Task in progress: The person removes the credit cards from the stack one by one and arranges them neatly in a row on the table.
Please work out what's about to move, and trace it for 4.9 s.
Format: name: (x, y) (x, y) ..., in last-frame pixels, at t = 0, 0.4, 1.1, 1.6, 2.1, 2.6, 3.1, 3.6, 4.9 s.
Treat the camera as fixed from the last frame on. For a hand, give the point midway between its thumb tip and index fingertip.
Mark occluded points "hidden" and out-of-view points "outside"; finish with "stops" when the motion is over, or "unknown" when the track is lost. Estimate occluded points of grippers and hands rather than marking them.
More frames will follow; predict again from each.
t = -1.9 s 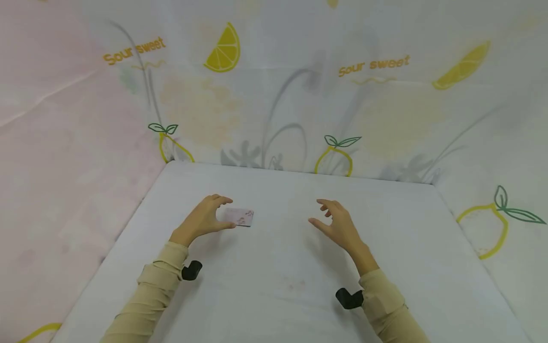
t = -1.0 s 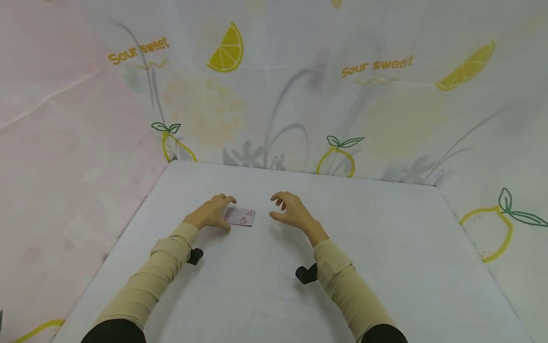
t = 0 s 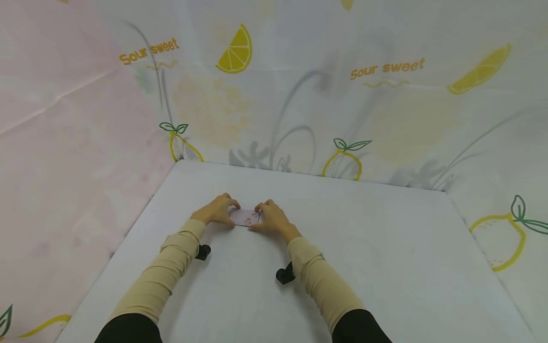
pink floral card: (245, 217) (245, 217) (245, 216) (247, 215) (255, 208) (261, 208) (269, 206) (282, 206) (318, 208)
left hand: (232, 218) (231, 219) (231, 217) (233, 216) (242, 210) (247, 209) (255, 208) (268, 208) (304, 208)
right hand: (247, 220) (247, 220) (246, 219) (249, 217) (258, 211) (264, 210) (272, 209) (286, 208) (321, 210)

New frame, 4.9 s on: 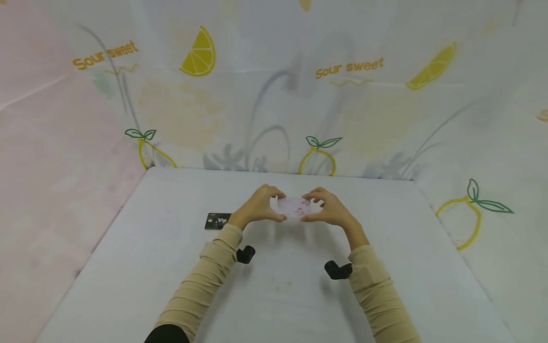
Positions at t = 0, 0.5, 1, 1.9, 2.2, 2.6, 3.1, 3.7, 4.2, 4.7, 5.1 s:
pink floral card: (294, 207) (305, 207) (315, 209) (332, 211) (337, 212) (346, 212) (356, 213) (365, 213) (368, 213) (369, 217) (367, 222)
left hand: (281, 208) (293, 210) (301, 212) (319, 212) (324, 213) (333, 212) (342, 214) (351, 213) (355, 214) (356, 218) (356, 222)
right hand: (298, 209) (310, 209) (318, 211) (337, 212) (342, 212) (351, 212) (360, 214) (368, 215) (372, 216) (372, 219) (371, 224)

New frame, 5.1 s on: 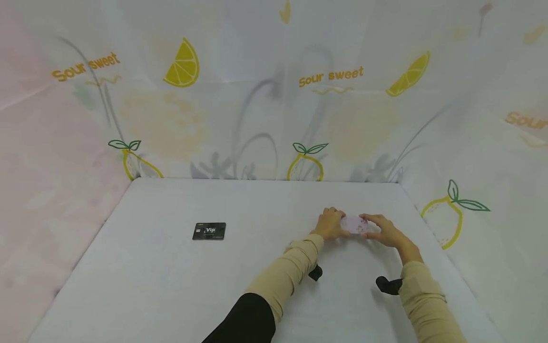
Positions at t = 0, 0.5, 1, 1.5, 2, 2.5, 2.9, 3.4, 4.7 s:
pink floral card: (355, 225) (350, 227) (348, 230) stops
left hand: (344, 226) (337, 228) (335, 232) (334, 232) (334, 232) (331, 231) (326, 228) (317, 223) (253, 217)
right hand: (358, 227) (352, 230) (351, 233) (353, 234) (352, 234) (353, 235) (356, 230) (348, 224) (321, 226)

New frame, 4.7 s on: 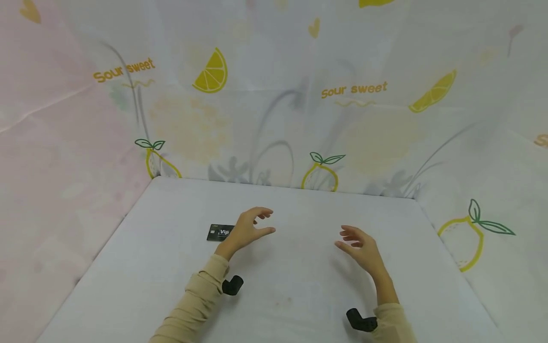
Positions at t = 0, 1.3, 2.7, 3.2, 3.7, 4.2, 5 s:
left hand: (269, 222) (226, 216) (209, 229) (209, 230) (212, 233) stops
right hand: (335, 236) (293, 227) (253, 231) (241, 233) (234, 236) stops

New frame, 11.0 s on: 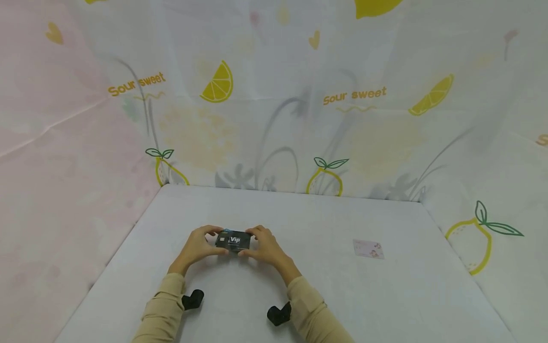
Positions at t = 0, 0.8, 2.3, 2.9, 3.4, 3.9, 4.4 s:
black VIP card: (234, 240) (241, 241) (258, 240) (266, 241) (272, 242) (276, 242) (280, 241)
left hand: (220, 242) (228, 242) (244, 241) (253, 242) (258, 243) (263, 243) (267, 243)
right hand: (237, 244) (244, 245) (261, 244) (270, 244) (275, 244) (280, 245) (283, 244)

